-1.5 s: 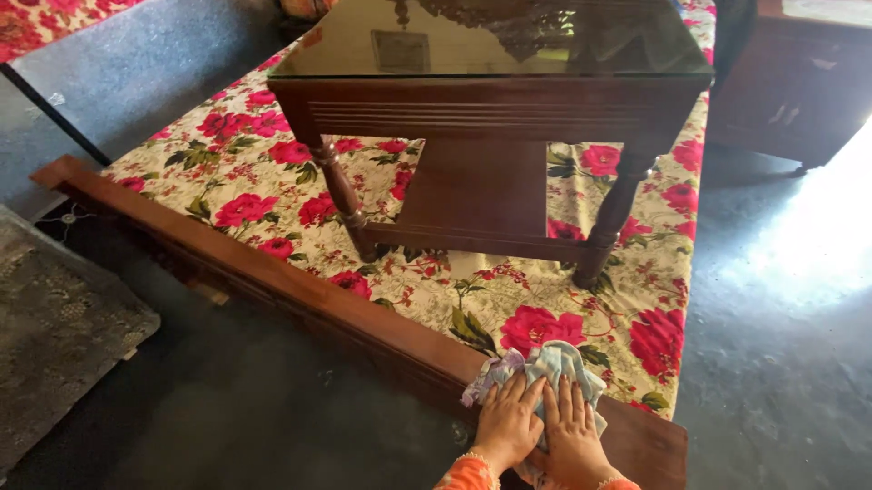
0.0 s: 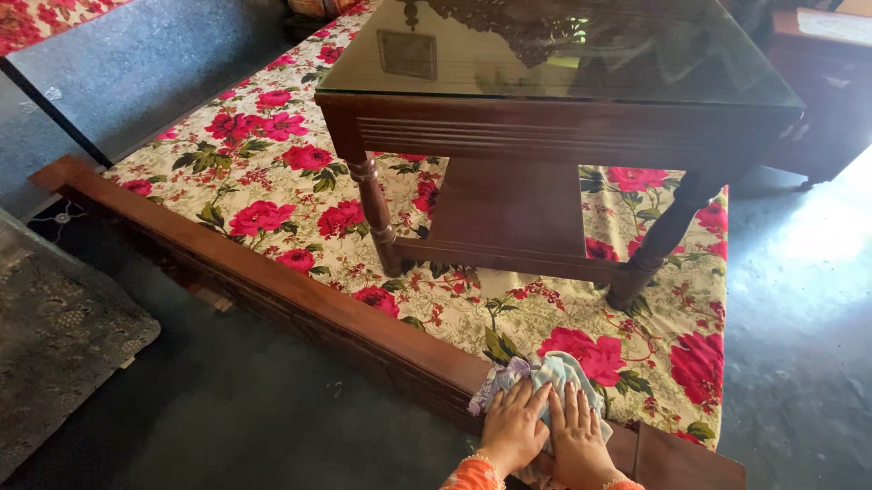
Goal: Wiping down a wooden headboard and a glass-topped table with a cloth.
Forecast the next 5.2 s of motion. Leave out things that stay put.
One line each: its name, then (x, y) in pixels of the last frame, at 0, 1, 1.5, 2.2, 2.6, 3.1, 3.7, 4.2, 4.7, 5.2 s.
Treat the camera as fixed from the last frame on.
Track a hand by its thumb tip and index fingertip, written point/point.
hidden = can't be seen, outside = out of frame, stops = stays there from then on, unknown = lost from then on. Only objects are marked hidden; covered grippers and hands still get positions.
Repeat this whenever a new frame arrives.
light blue and purple cloth: (545, 391) (547, 390) (536, 393) (532, 390) (575, 418) (602, 455) (637, 464) (646, 464) (647, 461) (616, 442)
left hand: (541, 424)/(545, 381) (544, 426)/(547, 381) (534, 428)/(536, 383) (533, 426)/(534, 379) (580, 470)/(575, 407) outside/(601, 444) outside/(635, 447) outside/(644, 449) outside/(645, 445) (607, 480)/(614, 426)
right hand: (545, 453)/(558, 388) (551, 438)/(557, 386) (544, 438)/(548, 391) (532, 447)/(547, 387) (585, 476)/(588, 415) outside/(614, 450) outside/(646, 454) outside/(655, 458) outside/(657, 455) outside/(625, 434)

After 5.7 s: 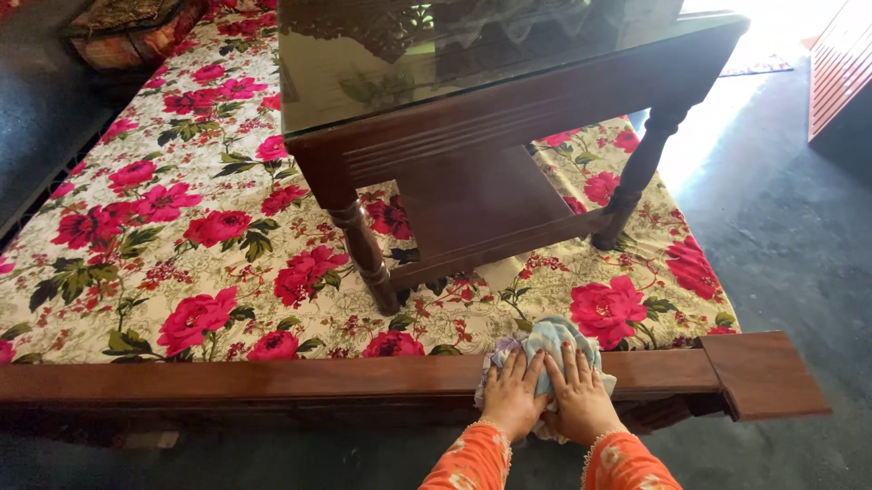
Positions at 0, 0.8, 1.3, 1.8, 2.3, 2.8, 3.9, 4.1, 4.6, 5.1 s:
light blue and purple cloth: (545, 363) (524, 362) (500, 360) (488, 346) (478, 346) (482, 313) (521, 296) stops
left hand: (548, 398)/(538, 349) (526, 401)/(516, 352) (500, 400)/(494, 352) (490, 381)/(481, 335) (479, 379)/(474, 336) (479, 339)/(473, 300) (520, 318)/(514, 284) (521, 320)/(514, 287) (519, 325)/(514, 290) (518, 327)/(513, 292)
right hand: (547, 412)/(549, 351) (528, 412)/(529, 352) (505, 407)/(506, 352) (490, 392)/(493, 335) (482, 389)/(486, 335) (486, 352)/(484, 297) (524, 333)/(524, 286) (530, 334)/(524, 288) (522, 341)/(524, 290) (514, 353)/(523, 292)

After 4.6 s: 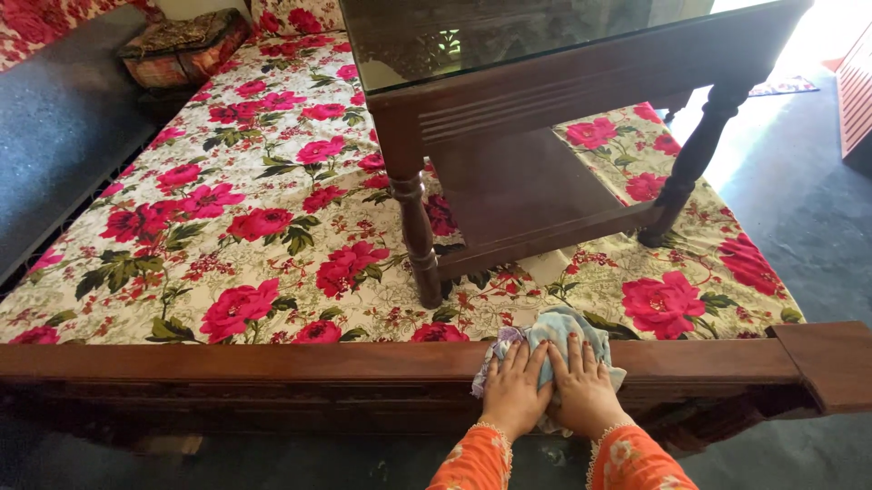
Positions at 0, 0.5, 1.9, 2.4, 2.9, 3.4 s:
light blue and purple cloth: (550, 354) (549, 356) (506, 385) (501, 389) (487, 387) (487, 389)
left hand: (552, 385)/(543, 341) (550, 387)/(542, 343) (508, 430)/(499, 381) (501, 431)/(493, 382) (489, 430)/(479, 381) (490, 432)/(479, 383)
right hand: (554, 402)/(554, 340) (546, 418)/(553, 342) (509, 456)/(511, 380) (504, 453)/(505, 380) (493, 457)/(490, 379) (492, 458)/(492, 380)

